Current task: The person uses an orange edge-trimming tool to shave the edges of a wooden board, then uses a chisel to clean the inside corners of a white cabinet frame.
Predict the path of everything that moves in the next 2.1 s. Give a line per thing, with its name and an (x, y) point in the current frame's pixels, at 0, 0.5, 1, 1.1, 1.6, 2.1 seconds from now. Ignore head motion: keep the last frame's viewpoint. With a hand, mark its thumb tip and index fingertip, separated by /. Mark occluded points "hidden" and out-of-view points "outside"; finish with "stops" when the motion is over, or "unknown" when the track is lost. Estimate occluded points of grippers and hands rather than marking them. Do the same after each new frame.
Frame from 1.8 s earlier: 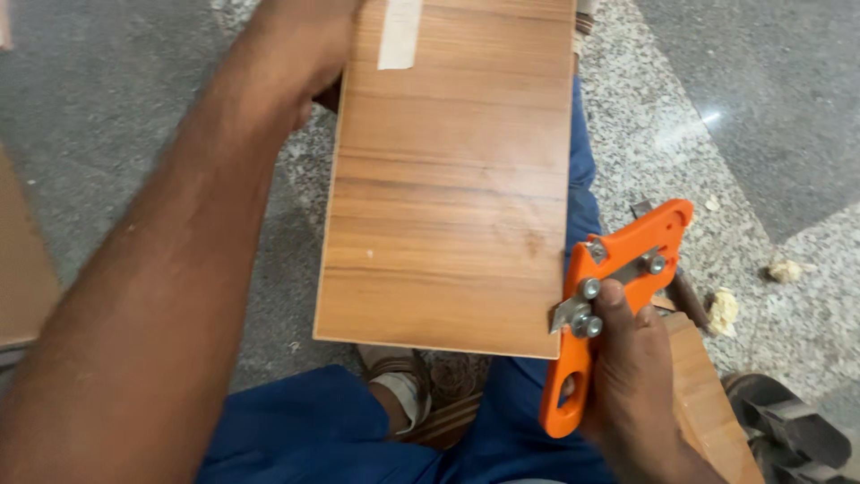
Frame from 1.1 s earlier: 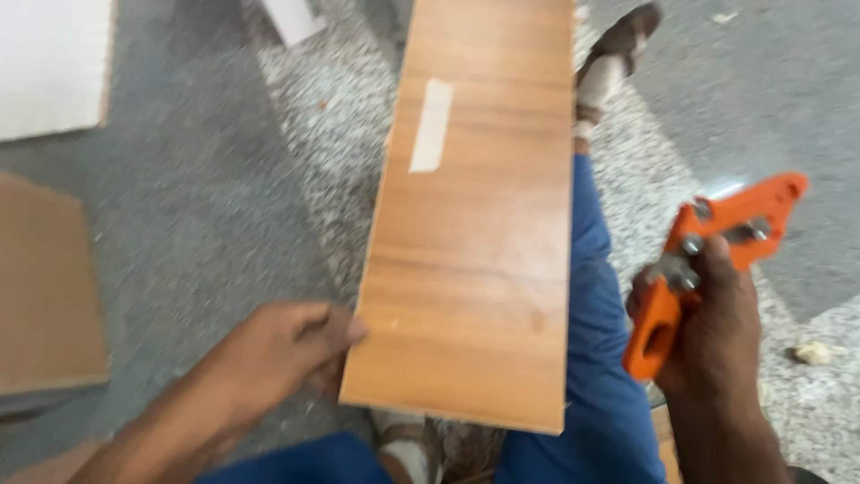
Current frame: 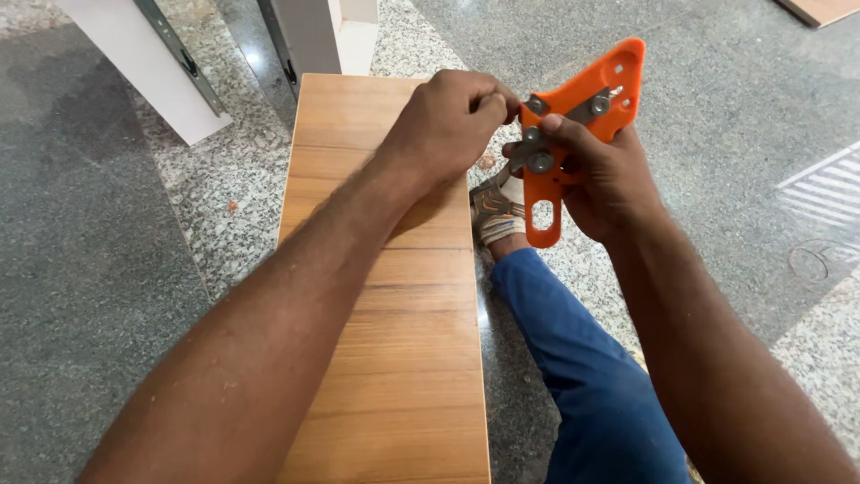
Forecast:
orange edge-trimming tool: (571, 124) (564, 93) (493, 44) (492, 46) (482, 55) (479, 65)
drawer with wood-grain front board: (383, 323) (383, 323) (396, 285) (399, 283) (400, 272) (399, 271)
left hand: (507, 99)/(512, 109) (479, 55)/(476, 58) (410, 76)/(372, 55) (407, 76)/(373, 57) (404, 74)/(368, 52) (404, 73)/(362, 62)
right hand: (552, 125)/(541, 108) (526, 105)/(523, 93) (468, 71)/(484, 70) (468, 73)/(482, 72) (467, 76)/(476, 71) (464, 86)/(474, 80)

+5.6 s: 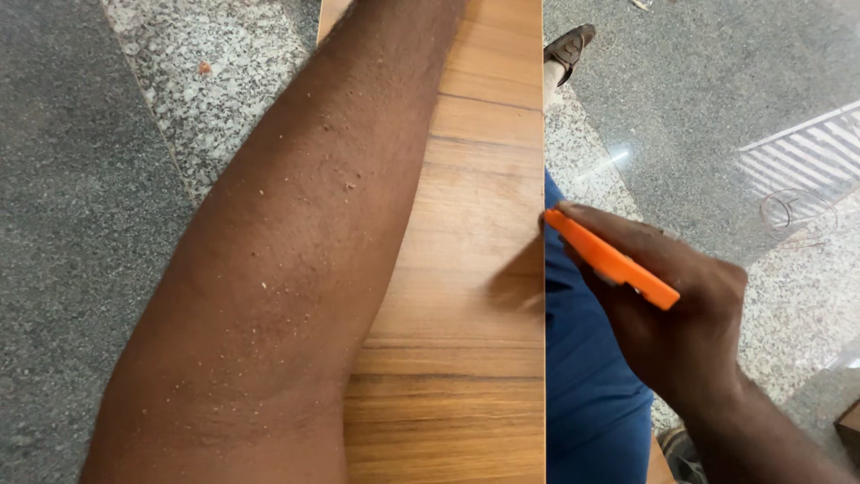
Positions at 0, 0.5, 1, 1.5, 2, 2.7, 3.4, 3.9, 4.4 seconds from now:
orange edge-trimming tool: (611, 259) (641, 340) (659, 346) (652, 317) (665, 423) outside outside (684, 410) outside
drawer with wood-grain front board: hidden hidden (453, 135) (454, 231) (446, 281) (440, 309) (469, 222) (466, 203) (387, 196)
right hand: (574, 255)/(580, 210) (612, 319)/(604, 276) (617, 337)/(622, 294) (612, 334)/(611, 302) (617, 430)/(617, 389) outside outside (722, 390)/(613, 339) outside

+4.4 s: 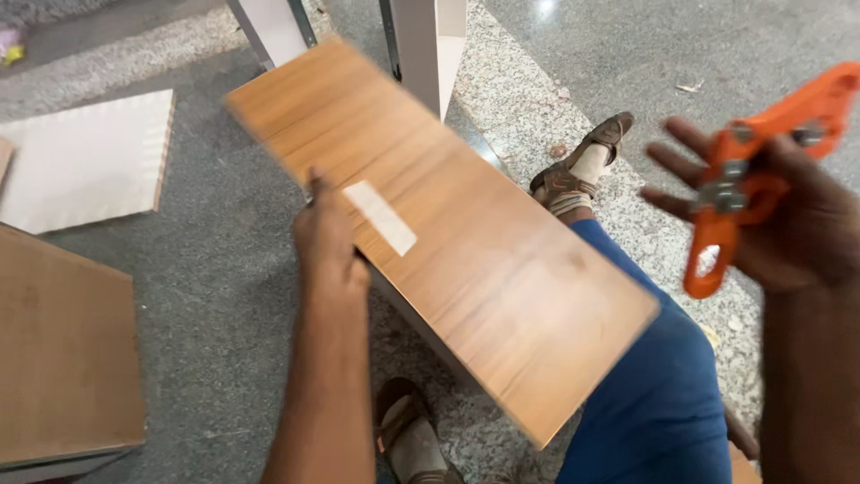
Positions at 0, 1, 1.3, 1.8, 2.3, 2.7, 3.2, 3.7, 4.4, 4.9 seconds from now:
orange edge-trimming tool: (759, 161) (503, 121) (492, 119) (491, 122) (507, 147) (524, 187) (552, 237) (510, 308) (542, 75) (539, 83)
drawer with wood-grain front board: (417, 208) (274, 248) (278, 257) (281, 253) (279, 247) (279, 246) (277, 239) (301, 240) (438, 200) (455, 216)
left hand: (317, 169)/(351, 177) (324, 307)/(321, 337) (415, 163)/(389, 148) (418, 149)/(394, 159) (419, 147)/(393, 155) (419, 147)/(392, 139) (420, 145)/(386, 137) (356, 158)/(333, 157) (382, 137)/(368, 203) (396, 159)/(386, 205)
right hand: (769, 151)/(709, 132) (486, 147)/(488, 136) (476, 140)/(475, 126) (484, 137)/(487, 127) (498, 161)/(494, 148) (514, 204)/(502, 182) (537, 260)/(515, 237) (505, 305)/(490, 278) (556, 38)/(540, 39) (538, 64)/(530, 71)

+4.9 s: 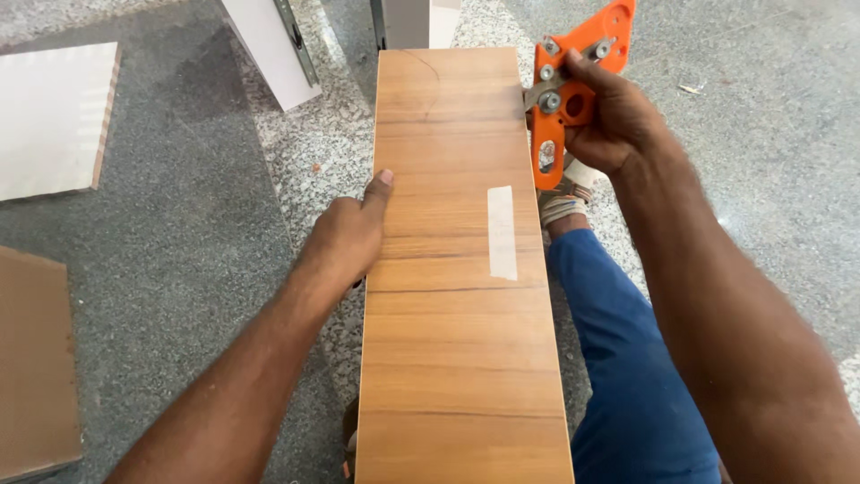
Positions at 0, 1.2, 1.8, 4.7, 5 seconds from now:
orange edge-trimming tool: (572, 81) (528, 40) (525, 46) outside outside
drawer with wood-grain front board: (457, 242) (447, 229) (445, 231) hidden (456, 176)
left hand: (386, 170)/(372, 221) (454, 112)/(412, 74) (452, 111)/(411, 76) unknown
right hand: (575, 57)/(562, 64) (512, 58)/(525, 28) (513, 64)/(521, 37) outside/(578, 444) outside

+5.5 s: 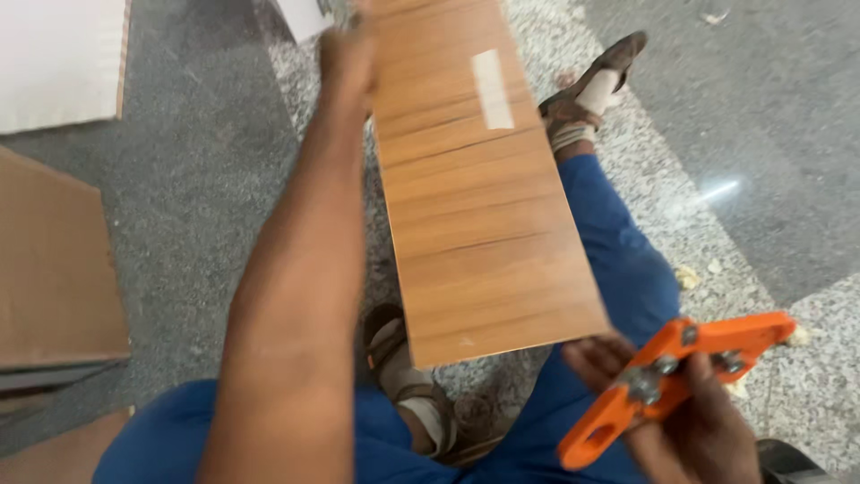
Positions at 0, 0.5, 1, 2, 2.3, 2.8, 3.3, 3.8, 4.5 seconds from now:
orange edge-trimming tool: (672, 370) (570, 88) (567, 29) (522, 48) (538, 93) (559, 189) (562, 262) (587, 235) (536, 283)
drawer with wood-grain front board: (454, 114) (290, 143) (232, 154) (254, 151) (255, 145) (267, 149) (279, 153) (269, 159) (271, 163)
left hand: (355, 16)/(362, 41) (119, 187)/(160, 191) (299, 61)/(293, 109) (446, 31)/(426, 61) (444, 30)/(427, 51) unknown
right hand: (712, 349)/(663, 322) (572, 72)/(548, 63) (534, 52)/(535, 40) (511, 63)/(517, 54) (524, 109)/(521, 88) (546, 197)/(525, 167) (558, 248)/(534, 220) (547, 239)/(557, 185) (522, 294)/(503, 261)

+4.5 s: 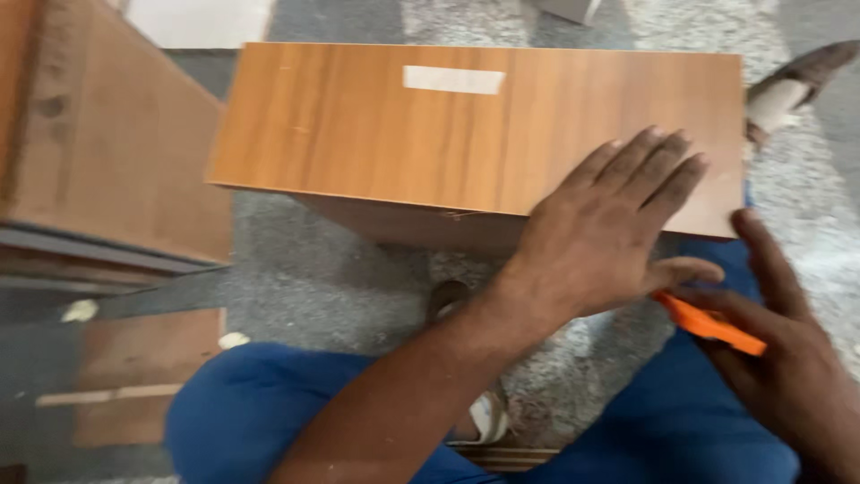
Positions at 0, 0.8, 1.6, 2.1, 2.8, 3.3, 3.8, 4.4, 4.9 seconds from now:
orange edge-trimming tool: (712, 327) (687, 325) (697, 331) (704, 330) (694, 329) (691, 323) (690, 322) (685, 320) (699, 313)
drawer with wood-grain front board: (464, 128) (471, 134) (486, 135) (480, 126) (472, 130) (472, 122) (465, 119) (464, 117) (510, 125)
left hand: (714, 278)/(693, 148) (464, 63)/(448, 48) (764, 139)/(781, 103) (733, 232)/(759, 162) (328, 208)/(298, 100) (481, 213)/(473, 94) (728, 230)/(768, 84) (402, 101)/(332, 51) (236, 142)/(253, 153)
right hand: (686, 333)/(676, 291) (676, 331)/(658, 297) (665, 335)/(662, 301) (673, 335)/(670, 303) (669, 335)/(661, 305) (662, 325)/(653, 302) (661, 329)/(654, 299) (663, 330)/(654, 301) (661, 311)/(655, 285)

